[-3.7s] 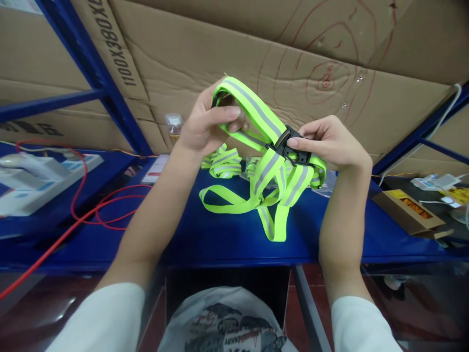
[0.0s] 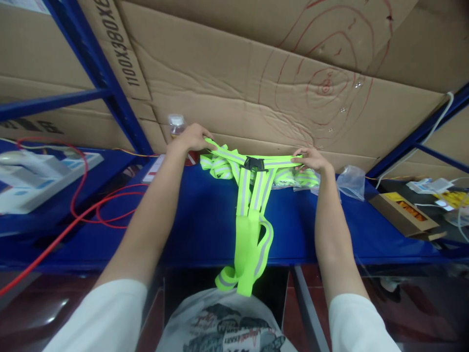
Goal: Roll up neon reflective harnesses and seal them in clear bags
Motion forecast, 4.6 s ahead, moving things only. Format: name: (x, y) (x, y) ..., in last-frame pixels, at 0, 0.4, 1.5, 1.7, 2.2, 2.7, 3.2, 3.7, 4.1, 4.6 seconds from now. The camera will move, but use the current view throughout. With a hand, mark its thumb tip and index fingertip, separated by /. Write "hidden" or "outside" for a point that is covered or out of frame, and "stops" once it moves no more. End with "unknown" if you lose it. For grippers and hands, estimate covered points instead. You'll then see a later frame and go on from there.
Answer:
neon reflective harness: (253, 196) (250, 192) (247, 197) (247, 192) (255, 182) (243, 187) (244, 206) (252, 212) (241, 231) (241, 239)
left hand: (219, 151)/(214, 143) (220, 142)/(212, 138) (235, 124)/(237, 125) (227, 111)/(230, 119) (204, 76)/(218, 102) (228, 101)/(236, 111) (252, 160)/(263, 149) (258, 182)/(261, 177) (249, 199)/(249, 199) (249, 212)/(244, 209)
right hand: (286, 163)/(294, 157) (286, 155)/(292, 157) (289, 150)/(285, 134) (288, 141)/(289, 131) (317, 114)/(288, 117) (278, 128)/(277, 132) (270, 152)/(273, 148) (275, 158)/(273, 153) (263, 187)/(261, 185) (245, 202)/(240, 198)

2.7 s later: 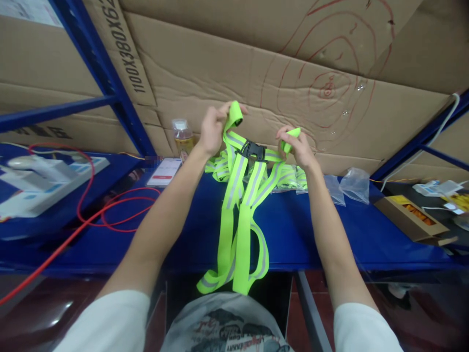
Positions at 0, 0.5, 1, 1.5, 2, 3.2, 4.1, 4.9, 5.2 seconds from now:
neon reflective harness: (245, 191) (247, 209) (254, 215) (243, 235) (244, 243) (243, 248) (239, 250) (242, 233) (244, 227)
left hand: (231, 106)/(239, 116) (255, 163)/(266, 152) (261, 185)/(263, 180) (252, 202)/(252, 202) (252, 215)/(247, 212) (239, 211)/(231, 212) (238, 216)/(234, 206) (239, 204)/(237, 198) (240, 203)/(240, 197)
right hand: (281, 131)/(279, 135) (273, 155)/(276, 151) (277, 161)/(275, 156) (266, 190)/(264, 188) (248, 205)/(243, 201) (244, 219)/(247, 210) (243, 228)/(248, 215) (247, 213)/(243, 199) (248, 201)/(241, 191)

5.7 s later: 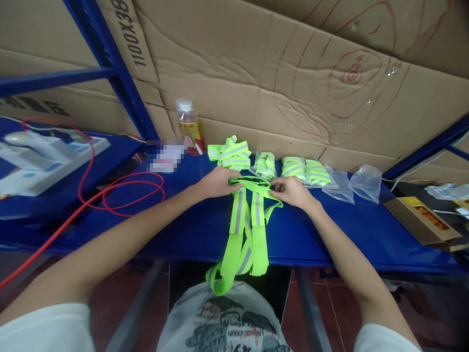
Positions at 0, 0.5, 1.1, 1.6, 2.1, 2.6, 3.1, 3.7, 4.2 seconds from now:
neon reflective harness: (248, 215) (250, 211) (245, 217) (244, 217) (243, 217) (239, 216) (239, 210) (244, 205) (247, 205)
left hand: (243, 185)/(240, 184) (242, 180)/(235, 180) (240, 194)/(246, 189) (241, 199)/(246, 189) (241, 195)/(245, 187) (236, 193)/(237, 195) (234, 196)/(242, 182) (233, 201)/(237, 195) (237, 201)/(247, 184)
right hand: (268, 193)/(268, 188) (261, 191)/(275, 199) (267, 196)/(256, 187) (260, 198)/(257, 185) (261, 198)/(259, 189) (256, 197)/(256, 190) (252, 202)/(251, 188) (259, 203)/(247, 189) (254, 202)/(251, 178)

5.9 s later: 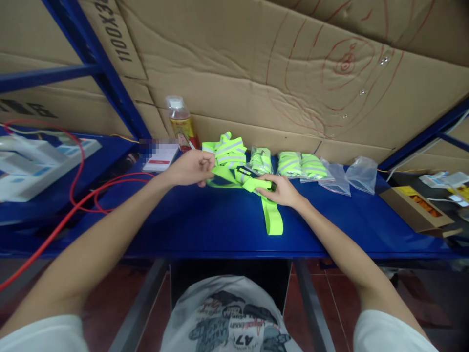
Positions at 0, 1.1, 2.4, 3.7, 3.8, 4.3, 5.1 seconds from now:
neon reflective harness: (251, 184) (248, 192) (251, 192) (249, 194) (249, 196) (247, 200) (249, 192)
left hand: (216, 177)/(206, 172) (233, 188)/(225, 187) (242, 193)/(253, 187) (234, 195)/(242, 189) (231, 197)/(240, 192) (235, 205)/(240, 201) (240, 196)/(243, 183)
right hand: (257, 190)/(255, 182) (253, 198)/(245, 189) (267, 187)/(271, 186) (260, 200)/(261, 192) (258, 204)/(260, 195) (255, 206)/(259, 199) (257, 204)/(258, 184)

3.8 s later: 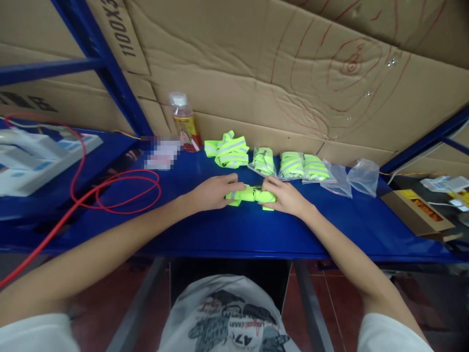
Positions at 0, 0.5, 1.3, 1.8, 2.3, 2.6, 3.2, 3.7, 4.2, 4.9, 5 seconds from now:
neon reflective harness: (251, 196) (248, 200) (250, 192) (246, 197) (277, 173) (343, 153) (414, 156) (334, 150) (272, 181) (266, 197) (264, 195)
clear plastic bag: (337, 180) (337, 180) (337, 180) (337, 180) (337, 180) (337, 180) (350, 146) (250, 133) (237, 161) (239, 156) (239, 157)
left hand: (232, 196)/(242, 191) (237, 205)/(242, 200) (242, 195)/(245, 182) (243, 199)/(246, 190) (264, 162)/(262, 152) (307, 180)/(307, 180) (340, 145)/(341, 149) (252, 161)/(255, 160) (243, 185)/(243, 189) (243, 184)/(249, 175) (243, 182)/(250, 175)
right hand: (260, 203)/(262, 195) (257, 205)/(261, 199) (259, 204)/(260, 184) (243, 207)/(245, 187) (273, 176)/(274, 171) (339, 147)/(339, 149) (432, 149)/(402, 155) (336, 142)/(329, 148) (267, 185)/(267, 182) (258, 201)/(260, 200) (258, 199)/(258, 196)

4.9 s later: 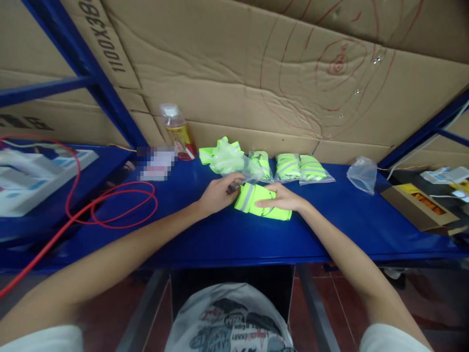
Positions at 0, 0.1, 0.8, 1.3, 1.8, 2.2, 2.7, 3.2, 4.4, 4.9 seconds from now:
neon reflective harness: (262, 201) (260, 200) (265, 193) (263, 186) (264, 185) (262, 191) (262, 189) (262, 191) (251, 184) (249, 186)
clear plastic bag: (232, 163) (231, 164) (226, 156) (222, 162) (238, 158) (240, 160) (245, 163) (249, 170) (245, 168) (243, 173)
left hand: (238, 190)/(244, 181) (238, 188)/(246, 181) (243, 187)/(248, 185) (243, 186)/(248, 185) (245, 186)/(250, 184) (251, 192)/(255, 191) (254, 193)/(250, 183) (254, 201)/(263, 187) (249, 199)/(250, 179) (242, 190)/(247, 192)
right hand: (254, 206)/(257, 205) (254, 204)/(254, 201) (254, 192)/(256, 192) (254, 185)/(258, 182) (253, 185)/(256, 175) (252, 189)/(256, 184) (254, 181)/(259, 176) (261, 174)/(265, 175) (252, 192)/(257, 171) (250, 189)/(267, 184)

